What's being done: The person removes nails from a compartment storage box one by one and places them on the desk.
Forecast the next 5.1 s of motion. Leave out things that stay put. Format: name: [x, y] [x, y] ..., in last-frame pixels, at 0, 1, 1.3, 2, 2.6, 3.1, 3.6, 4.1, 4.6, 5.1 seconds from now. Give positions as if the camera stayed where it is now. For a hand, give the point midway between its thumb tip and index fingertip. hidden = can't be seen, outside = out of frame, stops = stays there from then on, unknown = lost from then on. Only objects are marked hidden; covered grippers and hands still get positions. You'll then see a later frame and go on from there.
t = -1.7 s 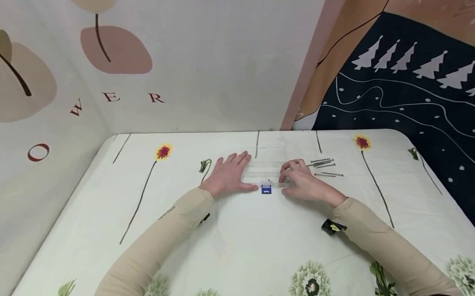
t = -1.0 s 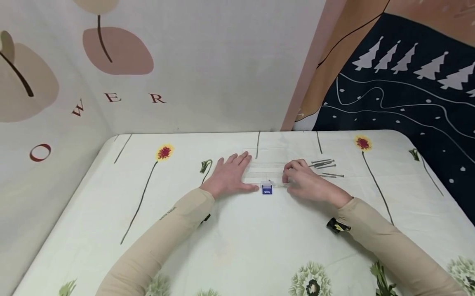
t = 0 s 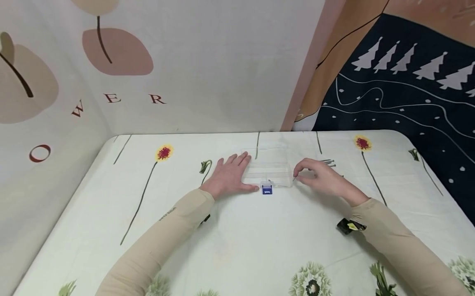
small dark nail: [294, 179] [311, 179] [312, 179] [306, 182] [306, 182] hidden hidden hidden hidden hidden
right hand: [290, 177] [306, 178] [306, 178] [303, 175] [295, 178] [284, 182] [276, 185] stops

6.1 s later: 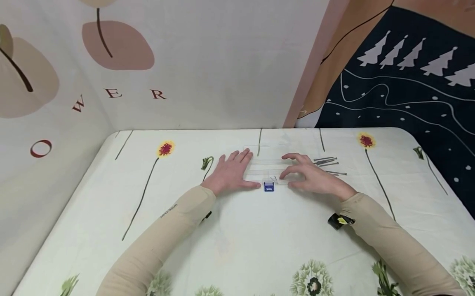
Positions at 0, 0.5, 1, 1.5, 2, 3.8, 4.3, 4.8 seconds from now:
small dark nail: hidden hidden [287, 177] [292, 178] [293, 176] [312, 177] hidden hidden
right hand: [280, 183] [281, 182] [285, 181] [289, 180] [293, 177] [313, 176] [301, 175] [285, 177]

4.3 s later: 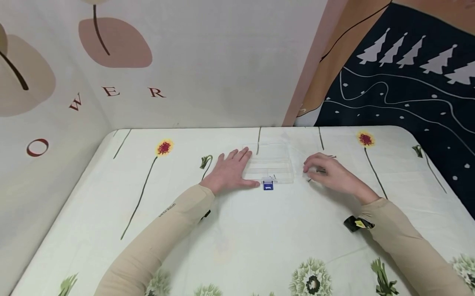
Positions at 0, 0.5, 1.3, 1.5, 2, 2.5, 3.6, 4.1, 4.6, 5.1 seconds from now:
right hand: [300, 174] [284, 176] [277, 181] [279, 179] [278, 181] [281, 179] [279, 177] [274, 177] stops

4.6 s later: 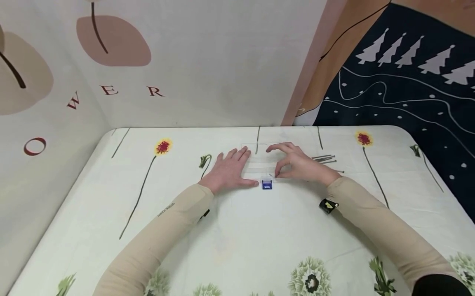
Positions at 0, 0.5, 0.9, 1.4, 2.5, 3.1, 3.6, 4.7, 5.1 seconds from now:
small dark nail: [275, 177] [276, 177] [278, 172] [287, 168] [310, 171] [313, 175] stops
right hand: [271, 178] [270, 177] [273, 172] [282, 166] [305, 171] [307, 175] [304, 174] [277, 175] [267, 175]

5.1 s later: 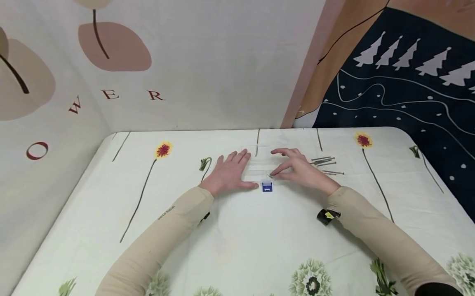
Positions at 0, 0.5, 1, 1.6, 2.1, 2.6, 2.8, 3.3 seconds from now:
small dark nail: [272, 177] [271, 177] [272, 177] [274, 179] [274, 178] [291, 174] [302, 171] [318, 173]
right hand: [267, 177] [267, 178] [267, 179] [268, 179] [270, 179] [288, 174] [298, 172] [315, 176]

